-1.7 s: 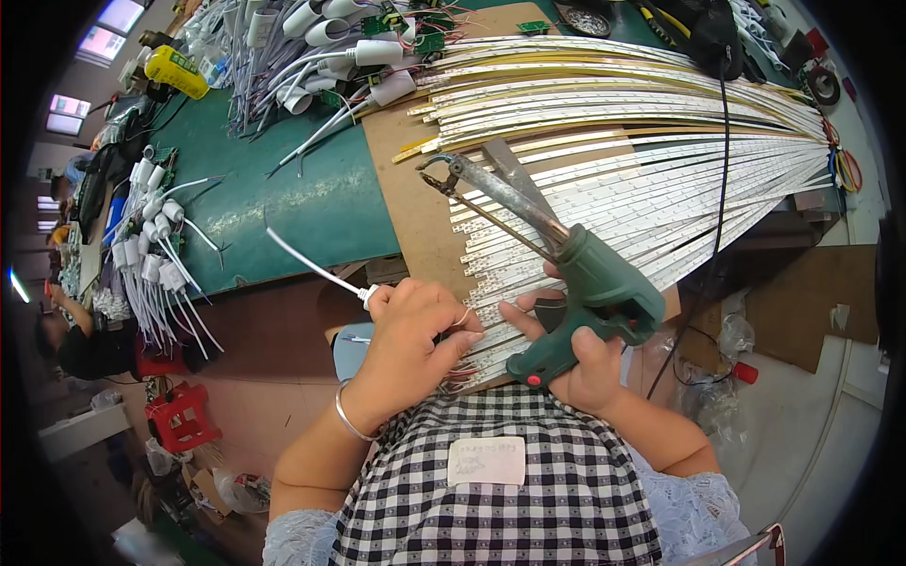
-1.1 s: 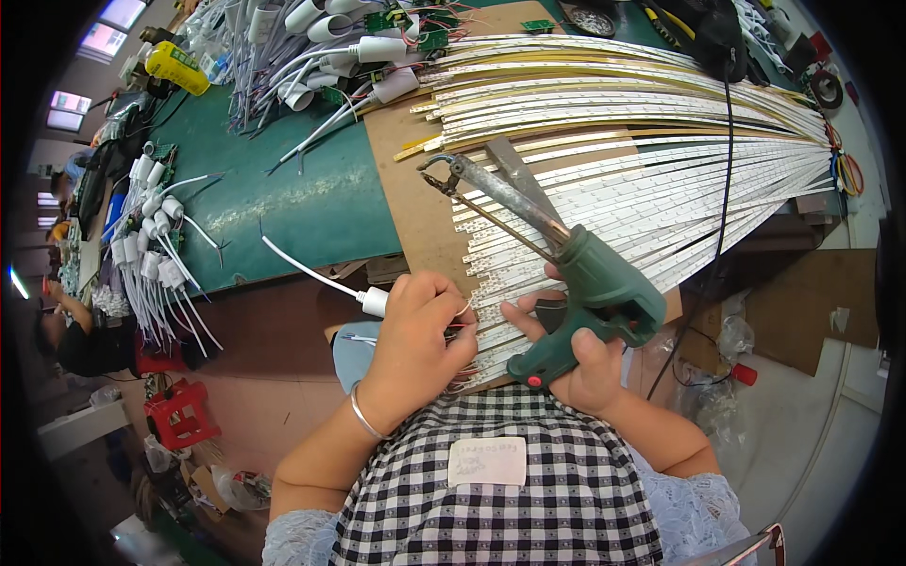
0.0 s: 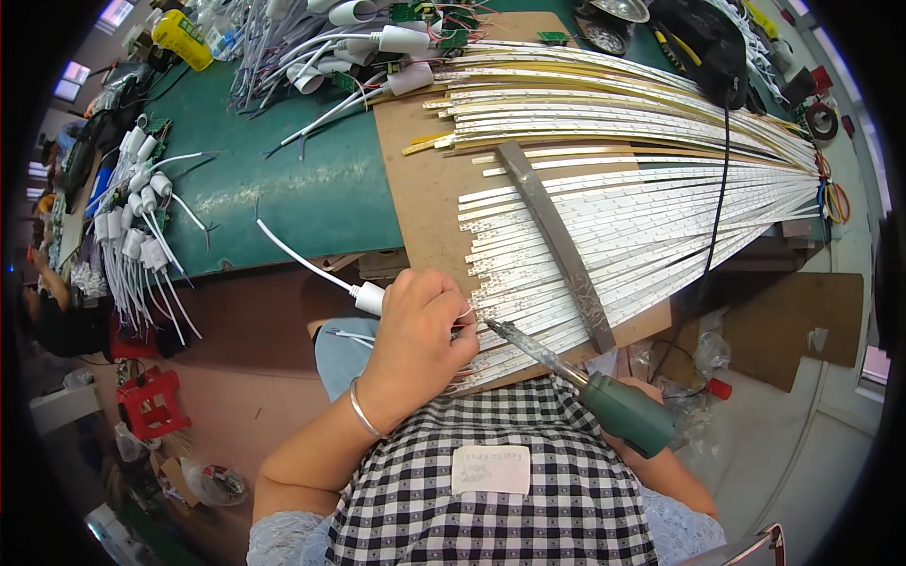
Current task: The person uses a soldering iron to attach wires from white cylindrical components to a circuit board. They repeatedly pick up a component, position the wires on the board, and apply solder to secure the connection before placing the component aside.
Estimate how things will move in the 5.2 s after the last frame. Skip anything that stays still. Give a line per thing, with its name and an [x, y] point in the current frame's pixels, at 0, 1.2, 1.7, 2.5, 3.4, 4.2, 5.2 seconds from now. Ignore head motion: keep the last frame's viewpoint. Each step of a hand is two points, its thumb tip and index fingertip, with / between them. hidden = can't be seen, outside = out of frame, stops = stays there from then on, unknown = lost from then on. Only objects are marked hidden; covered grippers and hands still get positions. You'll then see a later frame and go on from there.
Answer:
green soldering gun: [617, 405] [629, 395] [630, 392] [629, 400] [637, 394] [647, 375] [651, 370]
left hand: [464, 328]/[461, 321] [461, 328]/[459, 323] [459, 332]/[457, 319] [461, 335]/[461, 330] [458, 336]/[461, 327] [458, 335]/[463, 328] [273, 61]/[279, 53]
right hand: [594, 410]/[594, 379] [599, 410]/[594, 387] [593, 411]/[593, 385] [600, 419]/[600, 396] [605, 415]/[600, 403] [619, 411]/[613, 360] [625, 400]/[609, 356]

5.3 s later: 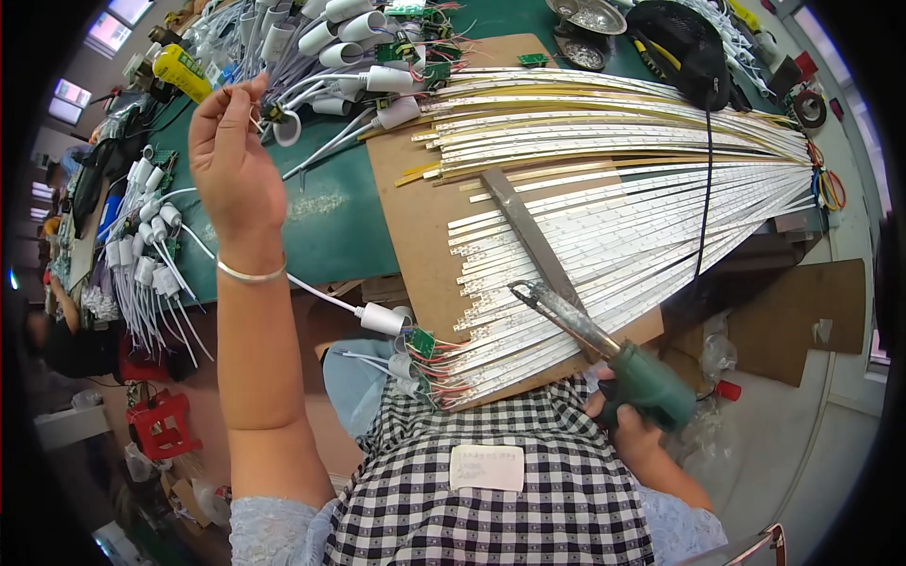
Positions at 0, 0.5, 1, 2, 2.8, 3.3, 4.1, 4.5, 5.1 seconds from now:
green soldering gun: [644, 378] [641, 385] [636, 393] [628, 395] [606, 404] [606, 403] [606, 403] [608, 406] [644, 374]
white cylindrical component with cable: [286, 127] [366, 273] [377, 281] stops
left hand: [253, 91]/[256, 82] [438, 335]/[439, 331] [452, 348]/[454, 344] stops
right hand: [618, 410]/[602, 367] [611, 423]/[599, 377] [610, 424]/[604, 380] [596, 422]/[596, 400] [586, 421]/[580, 405] [583, 420]/[577, 405] [579, 423]/[578, 403] [580, 423]/[580, 404] [614, 405]/[600, 358]

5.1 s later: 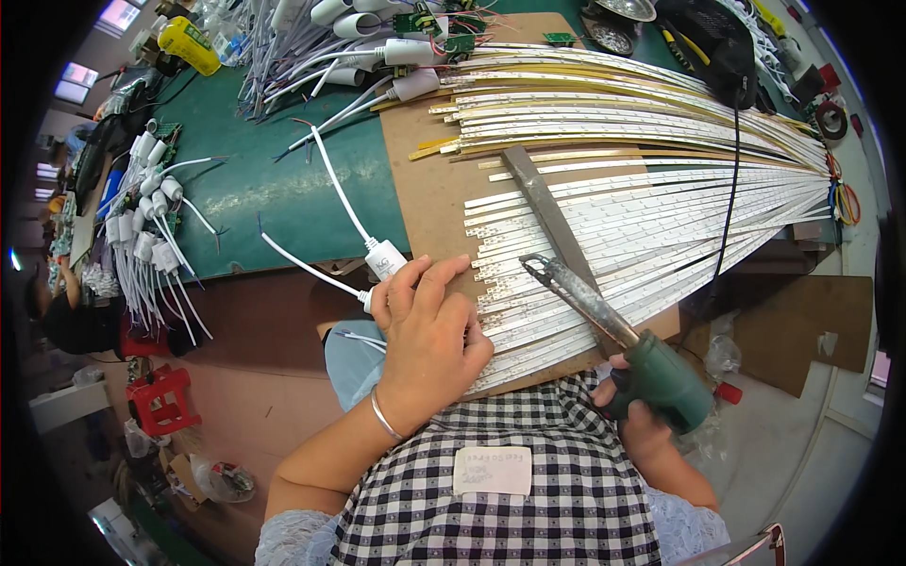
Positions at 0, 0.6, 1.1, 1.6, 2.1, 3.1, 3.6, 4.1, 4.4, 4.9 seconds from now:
green soldering gun: [660, 374] [653, 378] [658, 378] [654, 383] [652, 383] [630, 404] [614, 403] [646, 392] [654, 382] [672, 368]
left hand: [465, 330]/[463, 328] [462, 330]/[461, 327] [411, 338]/[431, 335] [439, 349]/[459, 339] [434, 350]/[451, 341] [466, 326]/[470, 319] stops
right hand: [628, 404]/[615, 353] [627, 409]/[610, 360] [631, 410]/[614, 361] [632, 412]/[613, 364] [631, 409]/[613, 363] [599, 422]/[602, 389] [583, 429]/[592, 386] [614, 409]/[607, 387] [626, 404]/[614, 375] [643, 399]/[626, 352]

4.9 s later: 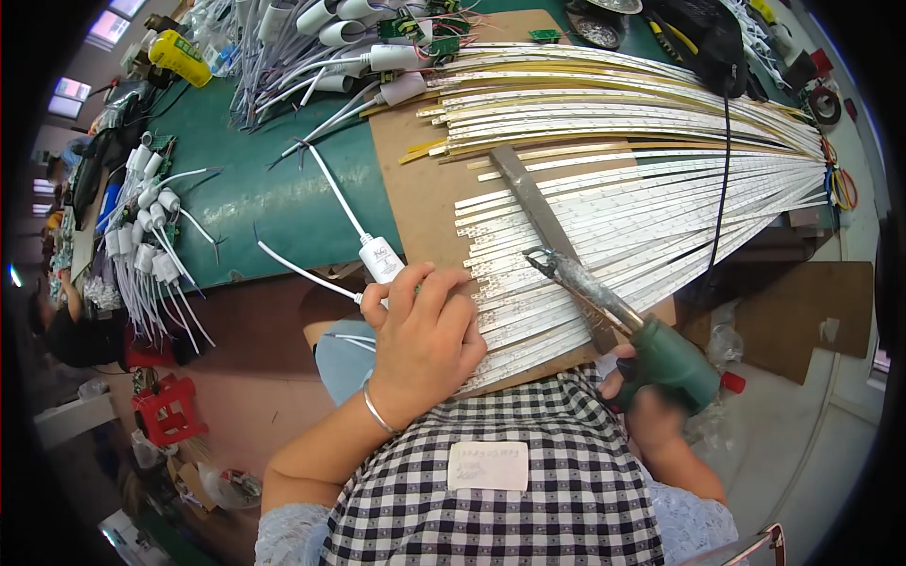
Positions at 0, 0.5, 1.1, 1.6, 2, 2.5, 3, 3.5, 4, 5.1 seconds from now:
green soldering gun: [668, 359] [671, 355] [679, 347] [681, 345] [680, 338] [677, 350] [677, 350] [669, 350] [587, 277] [582, 284]
white cylindrical component with cable: [381, 260] [382, 316] [385, 304] [385, 304] [385, 304] [385, 304] [385, 304] hidden hidden hidden
pair of white cylindrical components with cables: [402, 88] [402, 88] [402, 88] [386, 137] [334, 195] stops
white cylindrical component with cable: hidden hidden hidden hidden hidden hidden [323, 45] [374, 223] [373, 291] [377, 279]
left hand: [464, 328]/[464, 320] [415, 328]/[390, 301] [393, 294]/[377, 274] [318, 192]/[320, 185] [268, 199]/[275, 171] [395, 115]/[408, 110] outside [444, 304]/[446, 298] [444, 349]/[445, 342] [448, 332]/[453, 319]
right hand: [639, 392]/[621, 346] [643, 388]/[627, 342] [647, 381]/[635, 334] [652, 380]/[639, 336] [650, 374]/[638, 328] [649, 388]/[632, 342] [651, 380]/[634, 339] [644, 385]/[635, 335] [570, 324]/[546, 273] [562, 333]/[544, 276]

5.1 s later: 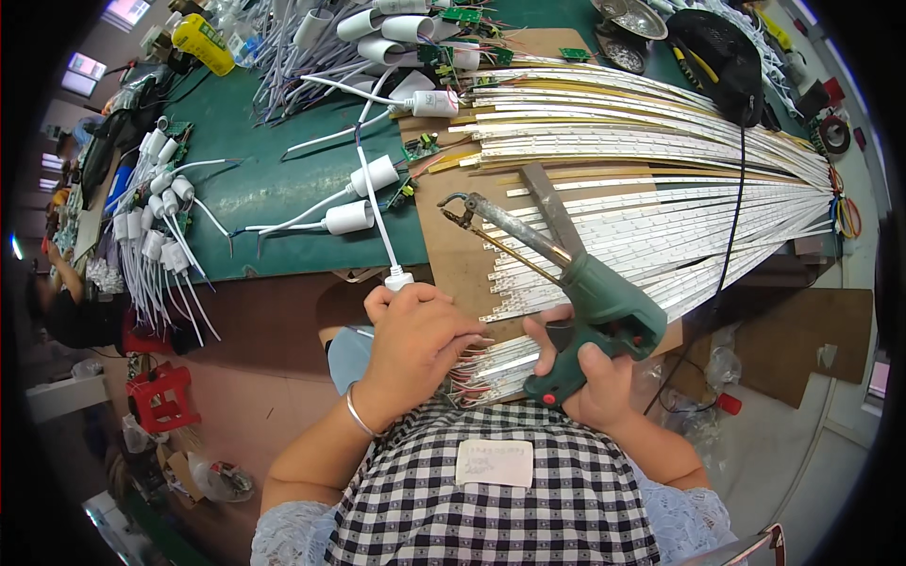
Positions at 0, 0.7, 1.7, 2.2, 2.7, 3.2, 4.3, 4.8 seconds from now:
green soldering gun: [602, 301] [600, 299] [575, 305] [594, 308] [644, 379] [641, 394] [616, 405] [609, 405]
left hand: [466, 341]/[473, 328] [468, 346]/[468, 336] [478, 358]/[482, 348] [462, 327]/[462, 319] [459, 329]/[468, 324] stops
right hand: [581, 348]/[564, 292] [577, 346]/[562, 292] [550, 356]/[521, 305] [572, 358]/[550, 298] [616, 414]/[610, 361] [606, 424]/[607, 384] [582, 414]/[584, 395] [579, 424]/[583, 395]

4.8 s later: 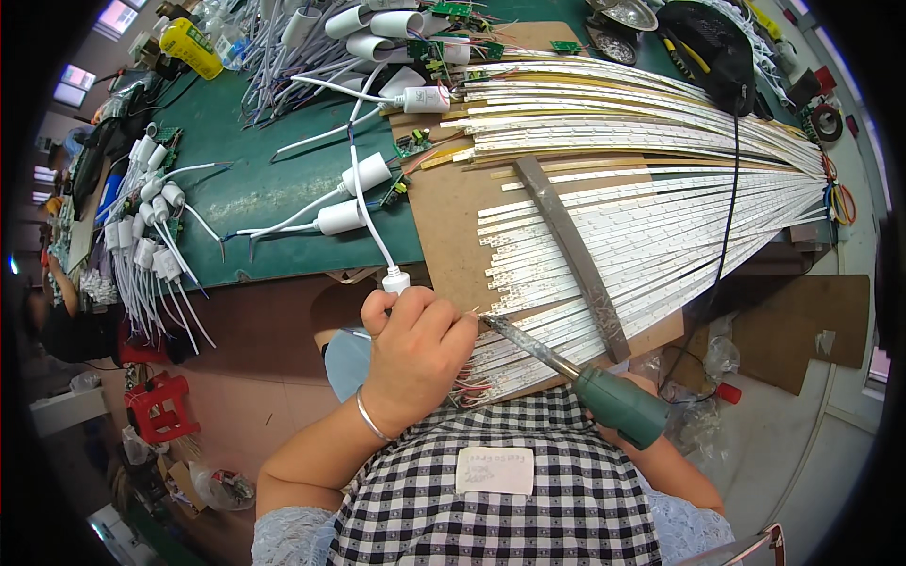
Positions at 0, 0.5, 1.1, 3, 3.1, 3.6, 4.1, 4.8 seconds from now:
green soldering gun: [612, 399] [648, 288] [645, 378] [599, 288] [596, 288] [593, 290] [590, 292] [649, 400]
right hand: [583, 419]/[585, 390] [626, 341]/[604, 275] [619, 416]/[605, 369] [580, 337]/[565, 270] [576, 339]/[564, 272] unknown

